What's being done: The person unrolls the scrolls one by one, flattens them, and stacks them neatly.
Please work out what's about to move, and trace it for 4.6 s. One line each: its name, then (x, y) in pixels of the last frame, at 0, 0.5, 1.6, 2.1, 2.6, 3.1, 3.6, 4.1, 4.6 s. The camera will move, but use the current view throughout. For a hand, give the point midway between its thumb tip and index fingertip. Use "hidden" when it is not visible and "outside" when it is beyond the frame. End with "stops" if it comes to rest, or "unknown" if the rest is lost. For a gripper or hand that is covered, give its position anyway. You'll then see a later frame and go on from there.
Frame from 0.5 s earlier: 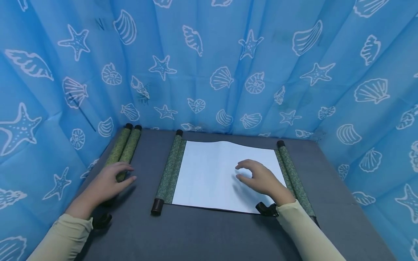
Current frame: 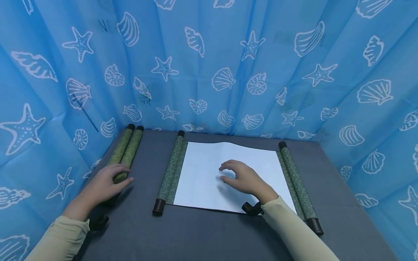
left hand: (136, 175) (131, 175) (123, 171) (119, 167) (117, 167) (117, 166) (115, 167) (117, 167) (122, 164)
right hand: (224, 175) (206, 170) (160, 173) (139, 177) (131, 175) (125, 172) (123, 167) (129, 162) (134, 157)

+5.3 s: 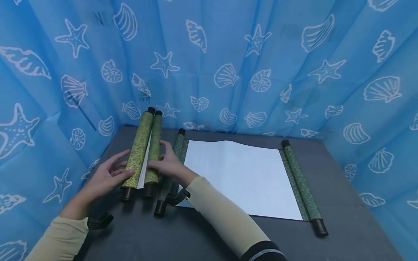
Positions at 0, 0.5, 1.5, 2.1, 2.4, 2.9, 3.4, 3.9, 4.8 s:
yellow-green scroll with white paper: (146, 151) (167, 152) (191, 161) (201, 163) (205, 165) (210, 168) (212, 169) (212, 171) (214, 172)
left hand: (134, 160) (158, 160) (190, 164) (194, 167) (200, 167) (203, 168) (200, 161) (201, 168) (195, 164)
right hand: (157, 151) (179, 152) (201, 157) (210, 158) (216, 160) (220, 165) (227, 161) (227, 166) (239, 159)

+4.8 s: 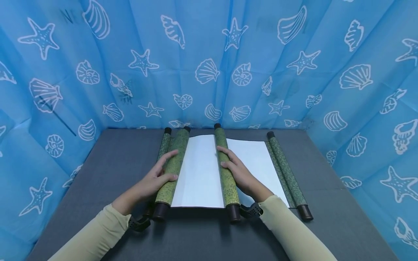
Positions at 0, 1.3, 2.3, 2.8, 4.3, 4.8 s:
left hand: (181, 162) (180, 180) (172, 178) (173, 170) (175, 173) (170, 162)
right hand: (224, 154) (225, 159) (227, 165) (234, 161) (244, 166) (251, 162)

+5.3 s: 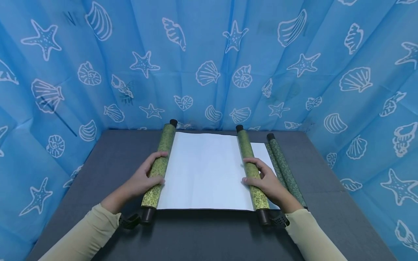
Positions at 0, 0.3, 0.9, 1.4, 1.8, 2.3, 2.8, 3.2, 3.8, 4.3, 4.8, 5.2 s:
left hand: (171, 165) (170, 167) (167, 162) (166, 167) (165, 165) (162, 161) (163, 171) (159, 167) (159, 160) (159, 164) (150, 156) (148, 152)
right hand: (247, 169) (249, 166) (248, 170) (251, 163) (251, 167) (256, 164) (255, 168) (261, 162) (266, 160) (267, 161) (272, 155) (272, 154)

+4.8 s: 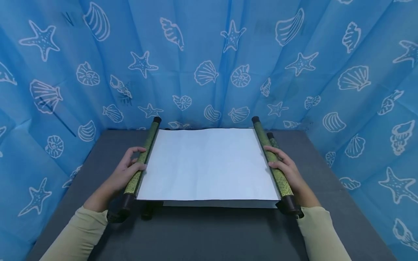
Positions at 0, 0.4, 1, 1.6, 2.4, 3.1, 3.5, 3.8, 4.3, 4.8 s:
left hand: (149, 156) (146, 152) (150, 156) (147, 151) (140, 146) (134, 150) (134, 148) (132, 146) (130, 145) (130, 143)
right hand: (270, 154) (271, 153) (268, 160) (274, 152) (278, 155) (284, 151) stops

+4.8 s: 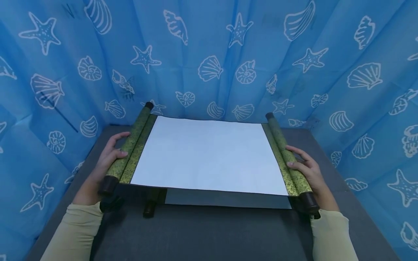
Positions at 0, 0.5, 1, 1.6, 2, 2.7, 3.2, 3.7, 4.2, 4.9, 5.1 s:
yellow-green scroll with white paper: (210, 153) (211, 152) (211, 157) (207, 164) (206, 164) (205, 163) (208, 164) (212, 165) (214, 166) stops
left hand: (132, 140) (131, 140) (132, 144) (129, 151) (131, 155) (131, 153) (135, 156) (141, 158) (144, 162) (148, 168) (149, 169)
right hand: (290, 154) (296, 152) (291, 157) (285, 167) (282, 170) (280, 168) (281, 169) (282, 170) (283, 172) (281, 175) (282, 177)

